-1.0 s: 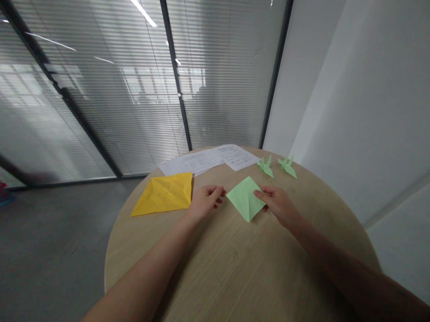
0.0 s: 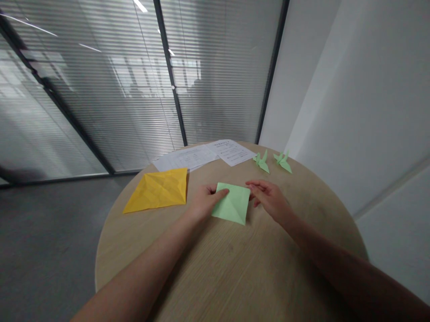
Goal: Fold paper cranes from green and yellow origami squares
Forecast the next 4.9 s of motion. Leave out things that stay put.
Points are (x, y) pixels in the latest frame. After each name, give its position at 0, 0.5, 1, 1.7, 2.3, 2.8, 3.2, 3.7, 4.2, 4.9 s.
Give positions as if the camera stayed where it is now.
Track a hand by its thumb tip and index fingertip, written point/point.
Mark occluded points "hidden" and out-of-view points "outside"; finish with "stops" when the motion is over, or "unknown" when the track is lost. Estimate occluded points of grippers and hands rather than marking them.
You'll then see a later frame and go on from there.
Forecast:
partly folded green origami paper: (232, 203) (231, 202) (234, 205) (239, 204) (237, 204) (226, 195) (225, 194) (234, 210) (236, 208) (243, 196)
left hand: (229, 191)/(229, 196) (228, 190)/(229, 194) (230, 192)/(229, 184) (238, 200)/(237, 190) (239, 197)/(236, 199) (226, 184)/(226, 189) (224, 183)/(225, 187) (237, 202)/(234, 209) (234, 200)/(231, 208) (228, 190)/(230, 190)
right hand: (247, 187)/(244, 186) (249, 190)/(245, 192) (246, 195)/(245, 194) (243, 196)/(250, 197) (240, 200)/(242, 194) (236, 208)/(234, 188) (244, 193)/(242, 185) (240, 199)/(241, 202) (239, 201)/(241, 203) (245, 190)/(242, 191)

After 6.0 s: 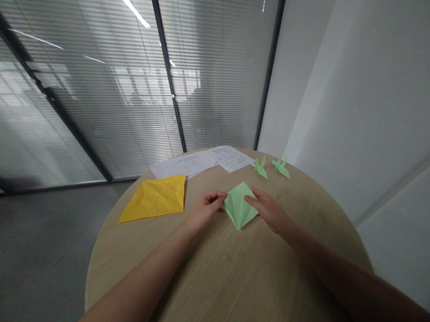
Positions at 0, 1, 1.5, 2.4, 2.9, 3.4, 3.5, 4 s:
partly folded green origami paper: (241, 205) (239, 212) (241, 203) (241, 209) (237, 216) stops
left hand: (229, 199)/(228, 200) (233, 207)/(231, 197) (239, 209)/(235, 217) (227, 197)/(227, 192) (232, 202)/(230, 205) (232, 203)/(233, 202) (229, 203)/(232, 203) (231, 205)/(228, 202)
right hand: (243, 197)/(240, 197) (238, 204)/(235, 206) (244, 196)/(238, 196) (240, 201)/(238, 205) (238, 204)/(235, 201) (239, 204)/(236, 200) (241, 204)/(238, 202) (243, 203)/(238, 202)

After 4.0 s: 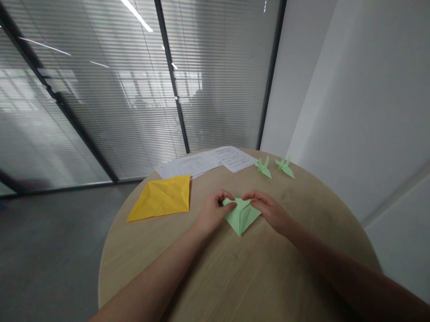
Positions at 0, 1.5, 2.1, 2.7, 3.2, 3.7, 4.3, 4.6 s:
left hand: (236, 204)/(233, 201) (229, 197)/(230, 206) (235, 200)/(235, 208) (231, 196)/(228, 205) (236, 204)/(236, 210) (238, 204)/(237, 211) (236, 203)/(238, 198) (233, 198)/(234, 201)
right hand: (248, 202)/(242, 201) (246, 200)/(248, 207) (246, 201)/(247, 209) (247, 199)/(248, 207) (244, 204)/(251, 212) (245, 205)/(246, 208) (247, 197)/(246, 202) (248, 195)/(245, 196)

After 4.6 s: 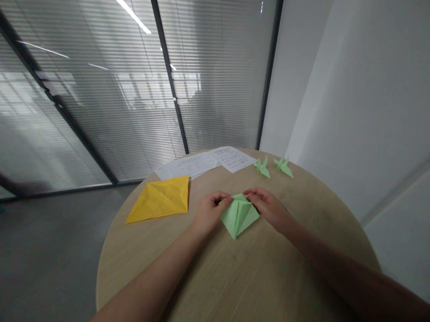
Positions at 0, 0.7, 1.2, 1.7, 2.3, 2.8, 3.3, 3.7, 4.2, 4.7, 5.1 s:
partly folded green origami paper: (238, 215) (235, 208) (236, 205) (238, 205) (236, 203) (239, 200) (238, 203) (244, 212) (245, 212) (241, 208) (240, 205)
left hand: (232, 199)/(233, 201) (226, 196)/(229, 194) (231, 204)/(230, 190) (231, 207)/(233, 190) (224, 207)/(232, 189) (224, 203)/(231, 189) (224, 205)/(232, 191) (235, 203)/(242, 198) (240, 205)/(242, 197) (231, 202)/(226, 200) (228, 201)/(233, 195)
right hand: (247, 196)/(244, 196) (245, 202)/(241, 196) (246, 201)/(241, 194) (243, 205)/(244, 196) (246, 208)/(241, 194) (250, 201)/(245, 192) (250, 203)/(248, 195) (245, 201)/(248, 199) (245, 199)/(245, 198) (257, 188)/(245, 190) (251, 190)/(242, 193)

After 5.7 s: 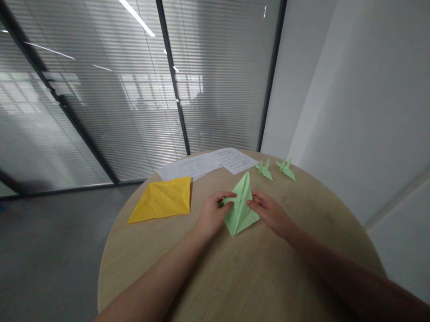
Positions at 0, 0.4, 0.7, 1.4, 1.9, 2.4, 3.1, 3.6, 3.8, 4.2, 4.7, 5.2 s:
partly folded green origami paper: (241, 207) (243, 217) (242, 226) (242, 238) (241, 234) (241, 235) (244, 222) (243, 218) (246, 213) (242, 210) (242, 204) (240, 201)
left hand: (231, 203)/(237, 197) (235, 204)/(239, 202) (234, 201)/(231, 195) (233, 196)/(236, 197) (235, 199)/(235, 200) (231, 193)/(232, 195) (240, 209)/(234, 216) (235, 206)/(230, 200) (234, 206)/(234, 207) (235, 209)/(246, 206) (246, 204)/(247, 199) (238, 201)/(240, 198)
right hand: (245, 201)/(241, 197) (243, 207)/(241, 206) (240, 213)/(247, 217) (238, 224)/(245, 227) (239, 221)/(247, 223) (239, 221)/(248, 223) (239, 214)/(240, 216) (240, 212)/(240, 213) (242, 207)/(242, 208) (255, 194)/(244, 207) (246, 208)/(247, 209) (246, 201)/(251, 200)

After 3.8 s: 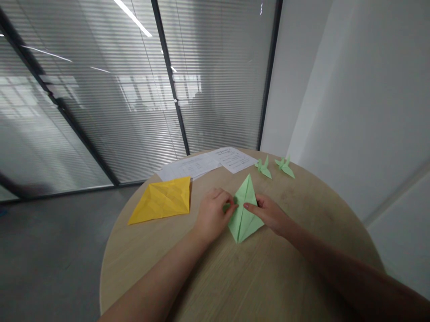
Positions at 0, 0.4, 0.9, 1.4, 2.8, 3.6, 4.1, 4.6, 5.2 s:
partly folded green origami paper: (245, 212) (241, 209) (240, 202) (238, 200) (237, 206) (228, 198) (239, 213) (245, 204) (247, 206)
left hand: (233, 205)/(233, 206) (234, 208)/(245, 205) (245, 202)/(246, 198) (236, 199)/(239, 197) (239, 203)/(240, 207) (233, 196)/(232, 198) (244, 210)/(243, 214) (232, 200)/(237, 197) (235, 215)/(246, 214)
right hand: (241, 205)/(241, 207) (254, 193)/(243, 206) (245, 207)/(246, 207) (245, 200)/(250, 198) (241, 203)/(246, 207) (244, 226)/(236, 207) (240, 211)/(243, 215) (245, 199)/(243, 201) (244, 202)/(241, 201)

